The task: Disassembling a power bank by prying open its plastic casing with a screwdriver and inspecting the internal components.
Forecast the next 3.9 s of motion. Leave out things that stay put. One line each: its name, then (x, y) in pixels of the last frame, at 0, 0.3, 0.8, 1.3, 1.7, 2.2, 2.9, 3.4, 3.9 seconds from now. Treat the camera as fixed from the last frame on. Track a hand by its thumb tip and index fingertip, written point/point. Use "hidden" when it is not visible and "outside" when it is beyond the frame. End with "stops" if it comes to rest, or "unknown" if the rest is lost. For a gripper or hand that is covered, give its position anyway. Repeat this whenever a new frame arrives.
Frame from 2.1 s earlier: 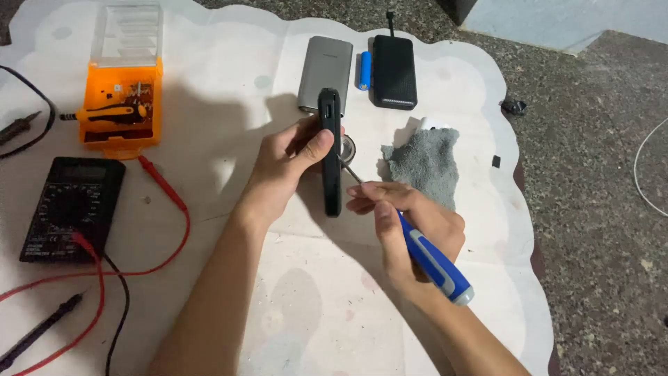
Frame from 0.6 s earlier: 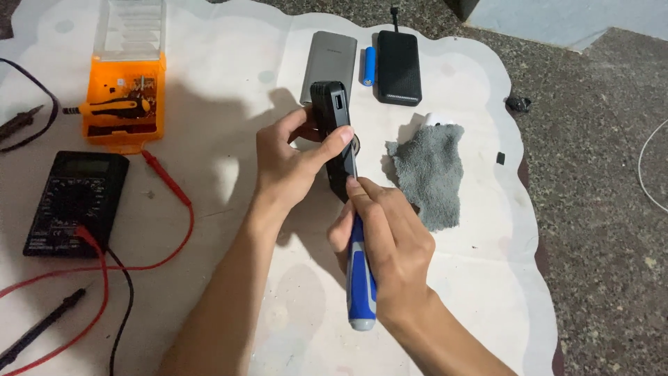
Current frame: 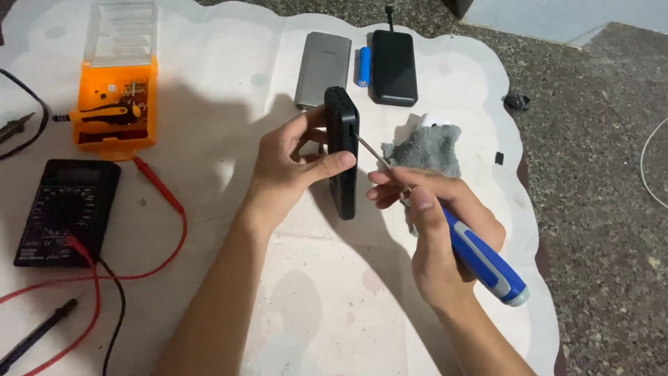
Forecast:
black textured power bank: (342, 151) (345, 153) (334, 150) (329, 154) (336, 169) (338, 164) (340, 171) (343, 179) (335, 202)
blue and gray screwdriver: (451, 230) (450, 227) (442, 229) (492, 176) (490, 175) (489, 175) (466, 180) (476, 184) (433, 182)
left hand: (352, 155)/(340, 115) (355, 159)/(343, 113) (341, 149)/(335, 119) (301, 112)/(367, 115) (317, 114)/(376, 131) (316, 110)/(374, 129) (321, 112)/(381, 141) (324, 121)/(384, 148) (356, 143)/(364, 141)
right hand: (420, 188)/(396, 176) (420, 187)/(398, 173) (403, 185)/(378, 185) (469, 153)/(439, 149) (468, 155)/(441, 149) (463, 145)/(441, 146) (438, 159)/(412, 158) (442, 164)/(417, 165) (400, 169)/(378, 170)

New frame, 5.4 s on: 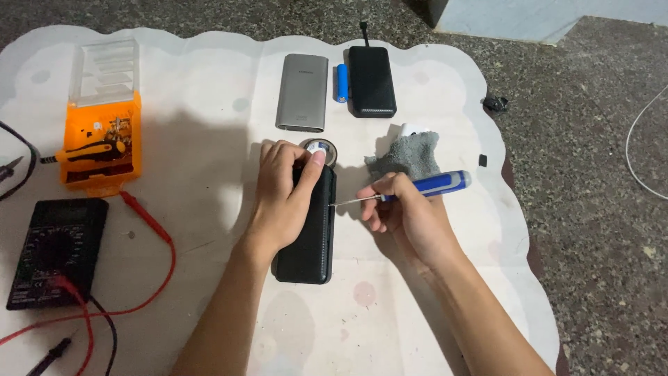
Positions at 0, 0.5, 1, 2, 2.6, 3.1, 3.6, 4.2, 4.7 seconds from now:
black textured power bank: (309, 223) (308, 221) (312, 238) (311, 230) (314, 228) (310, 228) (311, 227) (317, 227) (313, 216)
blue and gray screwdriver: (405, 191) (383, 205) (376, 207) (379, 206) (377, 212) (366, 218) (371, 203) (382, 207) (395, 308)
left hand: (318, 154)/(311, 171) (319, 154)/(309, 168) (320, 159)/(312, 172) (318, 154)/(324, 172) (318, 156)/(322, 171) (315, 154)/(314, 166) (327, 173)/(315, 168) (330, 169)/(317, 168) (302, 155)/(291, 160)
right hand: (375, 184)/(358, 194) (346, 213)/(334, 226) (344, 217)/(338, 235) (327, 207)/(333, 225) (325, 216)/(338, 232) (322, 214)/(334, 233) (325, 208)/(336, 230) (336, 212)/(345, 232) (356, 278)/(350, 284)

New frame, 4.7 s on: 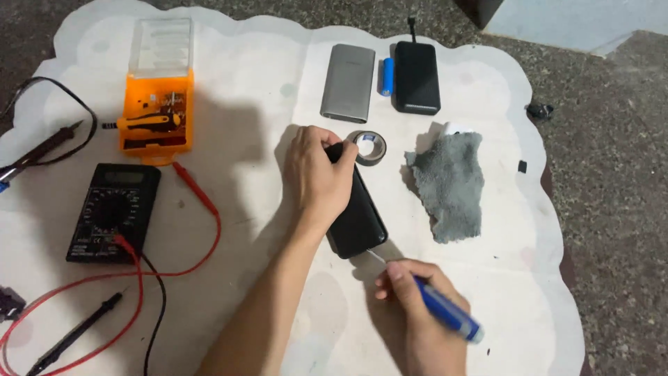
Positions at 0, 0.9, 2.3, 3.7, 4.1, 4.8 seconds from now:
black textured power bank: (352, 204) (344, 212) (348, 228) (343, 216) (340, 226) (340, 237)
blue and gray screwdriver: (430, 300) (336, 350) (452, 324) (446, 275) (425, 267) (407, 274)
left hand: (347, 144)/(336, 148) (355, 160)/(345, 158) (379, 229)/(398, 203) (340, 249)/(378, 253) (341, 281)/(352, 212) (280, 311)/(245, 237)
right hand: (393, 267)/(386, 273) (308, 358)/(320, 302) (446, 318)/(430, 294) (433, 276)/(411, 256) (416, 267)/(393, 258) (392, 288)/(383, 244)

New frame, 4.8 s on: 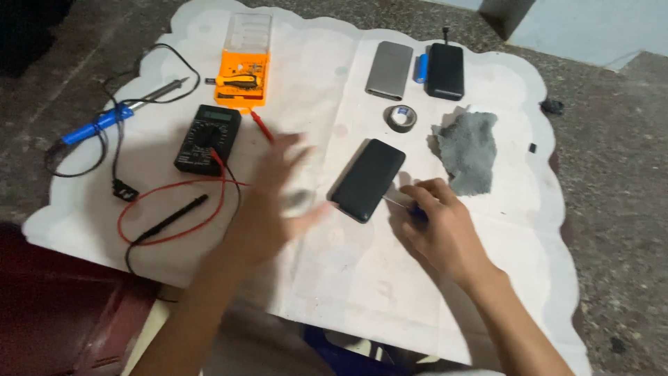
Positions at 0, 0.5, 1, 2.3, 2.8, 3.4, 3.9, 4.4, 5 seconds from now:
black textured power bank: (368, 180) (368, 180) (368, 180) (368, 180) (368, 180) (368, 180) (368, 180) (368, 180) (389, 178)
blue and gray screwdriver: (420, 213) (425, 216) (426, 217) (428, 214) (424, 219) (450, 253) (439, 234) (443, 227) (458, 215)
red multimeter probe: (262, 126) (262, 126) (262, 126) (338, 233) (344, 231) (346, 234) (350, 232) (334, 177) (384, 157)
black multimeter probe: (174, 217) (185, 210) (146, 156) (330, 240) (338, 242) (338, 243) (344, 242) (326, 178) (368, 153)
left hand: (321, 213)/(303, 154) (198, 190)/(192, 177) (158, 150)/(139, 143) (325, 252)/(331, 234) (337, 250)/(337, 243) (339, 250)/(334, 236) (341, 247)/(341, 235) (330, 184)/(323, 180) (371, 157)/(377, 154)
right hand: (407, 226)/(403, 188) (405, 216)/(410, 201) (406, 215)/(411, 204) (416, 215)/(416, 202) (409, 218)/(413, 205) (442, 260)/(447, 242) (429, 237)/(435, 221) (431, 223)/(436, 216) (439, 210)/(439, 203)

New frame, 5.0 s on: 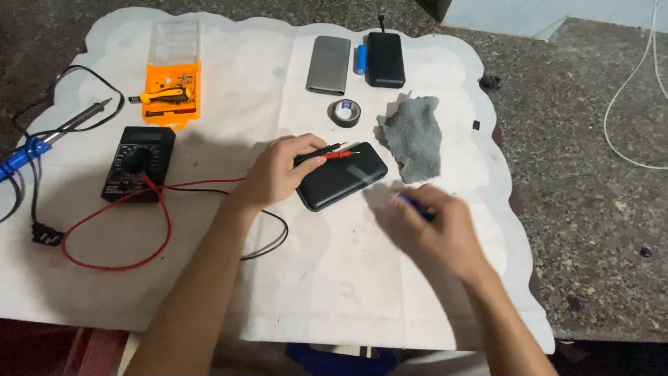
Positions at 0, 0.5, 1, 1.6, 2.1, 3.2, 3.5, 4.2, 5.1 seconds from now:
blue and gray screwdriver: (413, 205) (394, 176) (426, 241) (402, 246) (400, 244) (437, 225) (435, 224) (431, 226) (421, 224)
red multimeter probe: (332, 156) (331, 229) (338, 219) (332, 217) (331, 216) (353, 209) (376, 226) (370, 212) (352, 206)
black multimeter probe: (317, 154) (325, 239) (337, 228) (331, 227) (331, 225) (360, 216) (380, 238) (373, 218) (347, 210)
left hand: (319, 157)/(326, 153) (323, 252)/(325, 241) (334, 235)/(331, 227) (328, 234)/(326, 227) (325, 231)/(326, 230) (351, 224)/(352, 222) (369, 243)/(372, 238) (365, 222)/(368, 218) (350, 207)/(349, 212)
right hand: (393, 202)/(394, 194) (379, 195)/(379, 161) (414, 243)/(412, 225) (390, 242)/(386, 228) (388, 240)/(387, 230) (425, 220)/(426, 213) (422, 219)/(421, 214) (417, 223)/(416, 216) (406, 219)/(409, 211)

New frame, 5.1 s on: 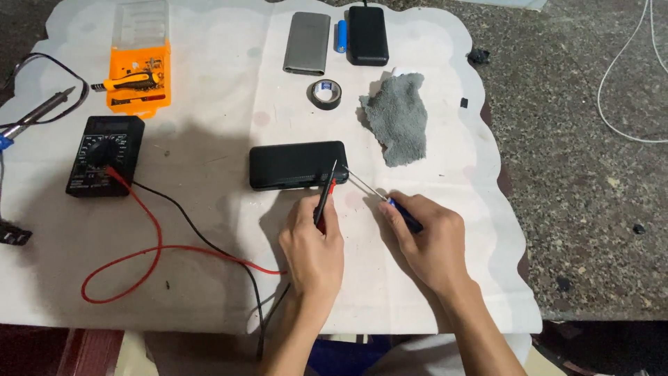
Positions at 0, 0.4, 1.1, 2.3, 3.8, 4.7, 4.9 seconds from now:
black textured power bank: (299, 165) (299, 165) (299, 165) (315, 141) (332, 161) stops
blue and gray screwdriver: (400, 210) (401, 219) (394, 220) (391, 209) (358, 237) (359, 228) (360, 222)
red multimeter probe: (329, 194) (329, 199) (326, 201) (323, 179) (374, 193) stops
black multimeter probe: (324, 198) (324, 201) (323, 198) (318, 186) (273, 217) (288, 202) (287, 199)
left hand: (325, 195)/(326, 200) (324, 196)/(324, 200) (326, 202)/(323, 201) (330, 181)/(323, 183) (275, 226)/(263, 200) (287, 211)/(283, 220) (285, 208)/(283, 212)
right hand: (384, 206)/(388, 197) (386, 212)/(390, 204) (381, 219)/(379, 205) (379, 207)/(383, 197) (353, 243)/(354, 222) (360, 245)/(362, 218) (360, 239)/(360, 218)

